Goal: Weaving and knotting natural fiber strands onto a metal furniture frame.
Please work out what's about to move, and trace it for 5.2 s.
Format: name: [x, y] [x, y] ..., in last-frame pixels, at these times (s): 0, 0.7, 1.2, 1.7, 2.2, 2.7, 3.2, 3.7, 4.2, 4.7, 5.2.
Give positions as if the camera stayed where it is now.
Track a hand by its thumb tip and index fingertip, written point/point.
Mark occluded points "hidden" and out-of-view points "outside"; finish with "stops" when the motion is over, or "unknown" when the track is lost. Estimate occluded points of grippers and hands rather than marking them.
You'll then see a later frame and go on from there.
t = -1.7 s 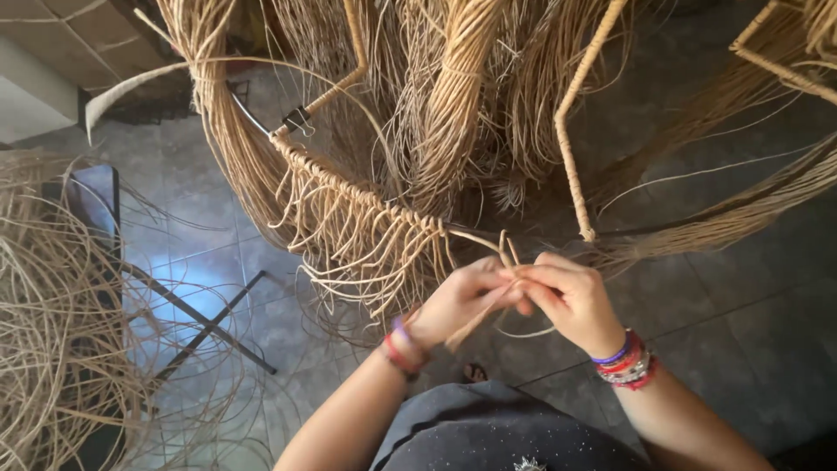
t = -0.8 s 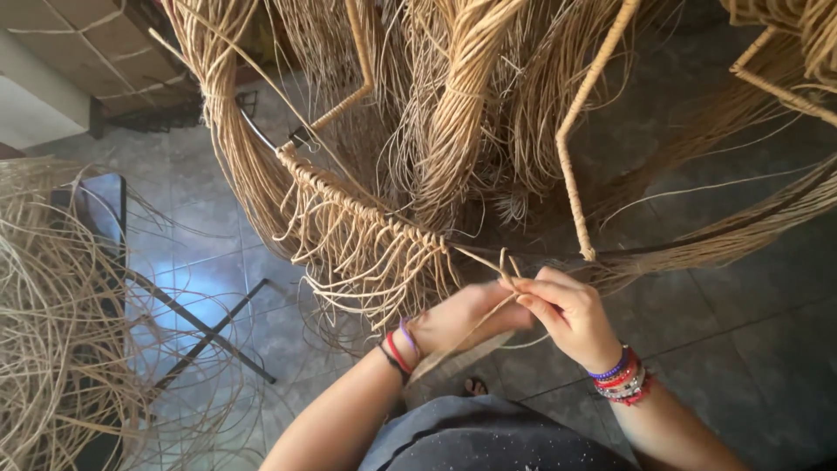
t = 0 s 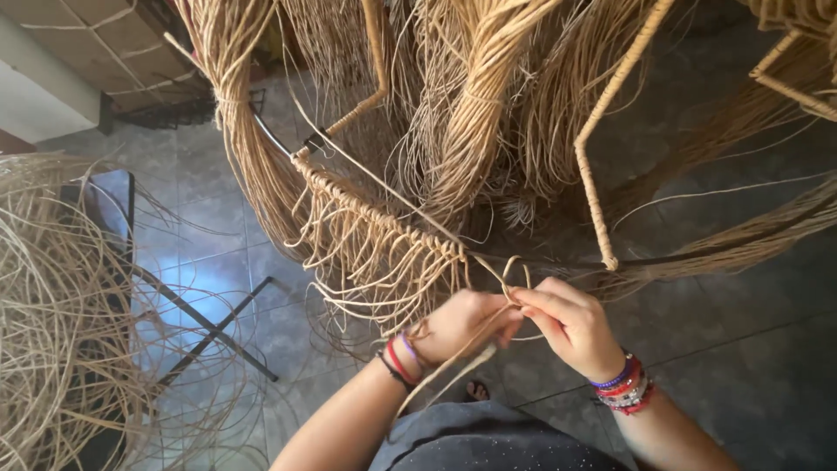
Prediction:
tan fiber strand: [507, 285] [502, 287] [496, 283] [503, 277] [500, 282] [495, 275] [488, 285] [486, 284] [481, 278] [480, 296] [468, 300]
left hand: [521, 315]/[510, 339] [520, 311]/[501, 340] [532, 341]/[522, 332] [522, 309]/[518, 332] [513, 339]/[492, 353] [502, 337]/[487, 285] [444, 258]/[471, 284] [430, 183]/[437, 236] [420, 203]/[445, 239] [438, 325]/[467, 347] [438, 326]/[433, 363]
right hand: [525, 308]/[513, 293] [524, 296]/[511, 292] [514, 292]/[503, 287] [525, 289]/[513, 288] [524, 291]/[518, 289] [518, 294]/[513, 295] [503, 310]/[502, 307] [514, 322]/[506, 301] [508, 330]/[501, 312] [478, 354]/[483, 342] [505, 268]/[526, 272]

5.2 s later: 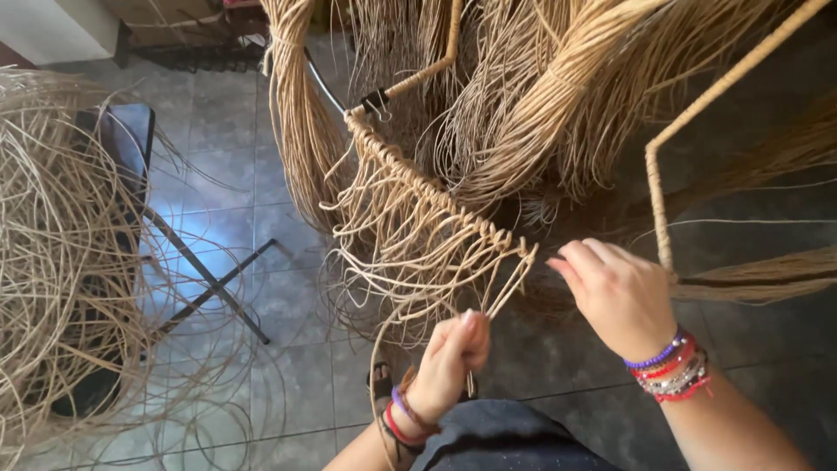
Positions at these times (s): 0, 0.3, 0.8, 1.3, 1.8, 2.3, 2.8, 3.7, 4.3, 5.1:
tan fiber strand: [507, 290] [483, 261] [485, 261] hidden hidden hidden hidden hidden hidden hidden
tan fiber strand: hidden hidden hidden hidden hidden hidden hidden [33, 276] [77, 276] [97, 265]
left hand: [473, 313]/[461, 350] [439, 272]/[456, 288] [389, 314]/[466, 286] [499, 237]/[493, 218] [419, 278]/[412, 238] [93, 333]/[105, 322] outside outside [163, 283]/[174, 300] [208, 301]/[227, 308]
right hand: [550, 263]/[572, 271] [550, 256]/[568, 260] [548, 253]/[558, 251] [529, 247]/[555, 272] [449, 292]/[449, 258] [183, 355]/[152, 340] outside [118, 287]/[123, 307] [100, 293]/[81, 275] [97, 261]/[96, 277]

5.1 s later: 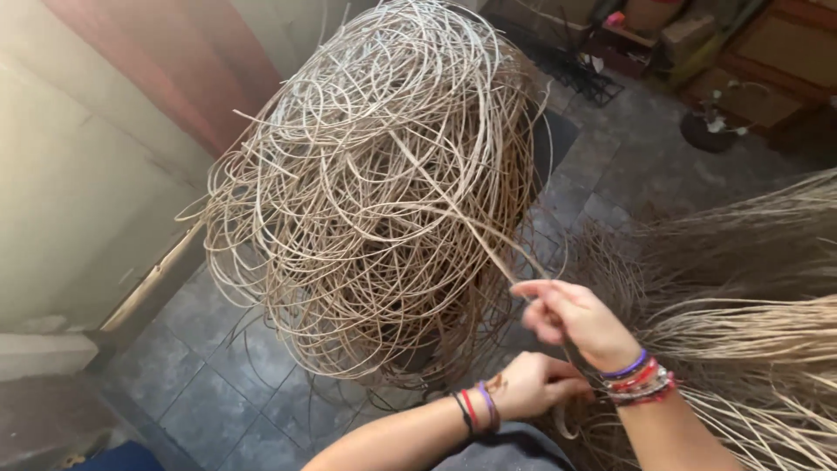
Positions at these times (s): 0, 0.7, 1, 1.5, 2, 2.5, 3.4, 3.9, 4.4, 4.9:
tan fiber strand: [513, 277] [535, 296] [538, 309] [527, 316] [510, 309] [533, 301] [593, 367] outside outside outside
left hand: [587, 385]/[589, 397] [521, 275]/[531, 261] [578, 377]/[578, 399] [552, 336]/[557, 348] [509, 308]/[509, 347] [514, 333]/[524, 302] [600, 343]/[624, 350] outside outside outside
right hand: [540, 292]/[515, 293] [568, 324]/[563, 355] [549, 295]/[524, 287] [574, 288]/[548, 285] [551, 316]/[548, 340] [552, 305]/[557, 324] [601, 386]/[589, 401] outside outside outside

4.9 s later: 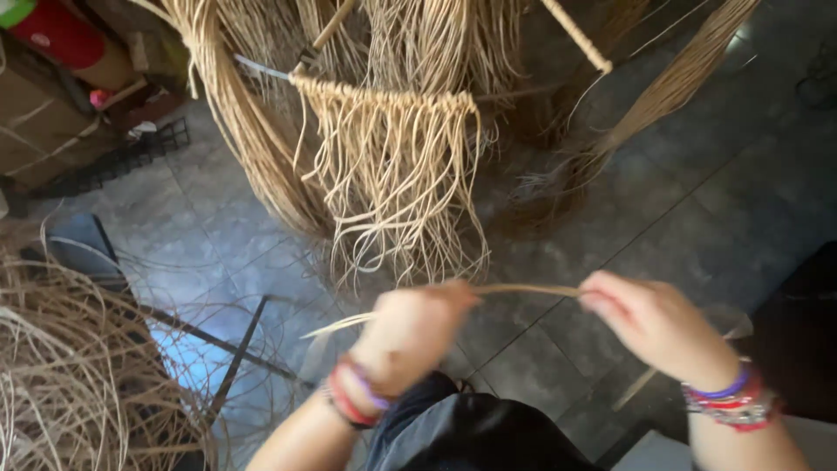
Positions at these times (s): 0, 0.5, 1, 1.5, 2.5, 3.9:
tan fiber strand: [528, 289] [519, 244] [522, 211] [544, 178] [497, 193] [493, 122]
left hand: [457, 303]/[462, 303] [488, 262]/[476, 261] [506, 227]/[498, 231] [533, 189]/[536, 186] [425, 216]/[425, 207] [520, 157]/[495, 107]
right hand: [591, 305]/[582, 305] [559, 250]/[556, 257] [542, 209]/[551, 213] [561, 176]/[558, 179] [570, 166]/[551, 183] [528, 109]/[518, 106]

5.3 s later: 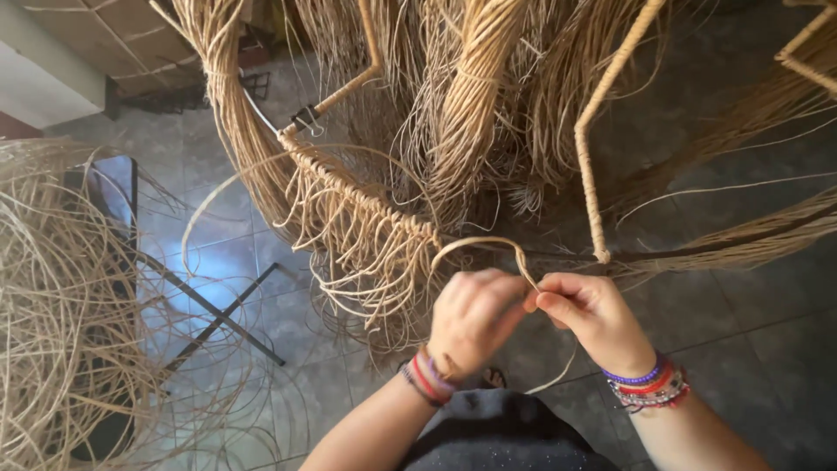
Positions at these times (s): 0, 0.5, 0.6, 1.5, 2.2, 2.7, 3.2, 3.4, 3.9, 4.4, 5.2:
tan fiber strand: [510, 249] [526, 274] [525, 273] [525, 273] [519, 275] [513, 273] [507, 284] [503, 280] [504, 274] [487, 271] [472, 255]
left hand: [526, 305]/[526, 286] [496, 347]/[509, 344] [523, 354]/[519, 294] [503, 357]/[489, 364] [527, 332]/[543, 313] [509, 344]/[490, 356] [456, 311]/[449, 315] [494, 330]/[497, 273] [487, 326]/[497, 283] [444, 191]/[444, 235] [425, 292]/[449, 299]
right hand: [538, 295]/[533, 308] [524, 298]/[528, 287] [520, 292]/[523, 286] [532, 288]/[525, 277] [529, 297]/[517, 277] [532, 290]/[518, 276] [516, 286]/[507, 278] [507, 290]/[499, 285] [513, 290]/[508, 291] [506, 294]/[502, 285] [488, 308]/[473, 296]

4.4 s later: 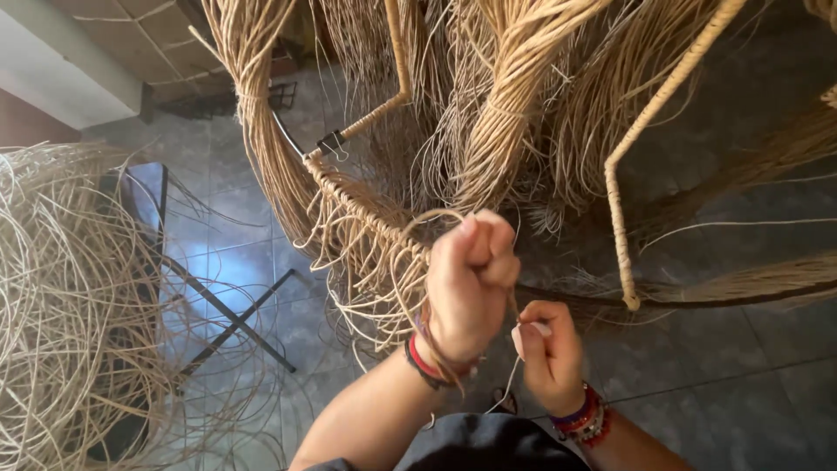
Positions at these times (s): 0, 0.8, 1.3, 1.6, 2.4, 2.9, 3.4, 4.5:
tan fiber strand: [513, 304] [497, 286] [498, 303] [470, 296] hidden hidden hidden hidden
left hand: [474, 224]/[471, 267] [451, 326]/[474, 332] [463, 323]/[461, 361] [449, 344]/[443, 361] [226, 360]/[246, 351] outside outside [83, 342]/[80, 352]
right hand: [530, 326]/[525, 316] [510, 338]/[496, 324] [528, 283]/[540, 281] [529, 281]/[544, 281] [286, 382]/[260, 369] [20, 415]/outside outside [118, 332]/[122, 329]

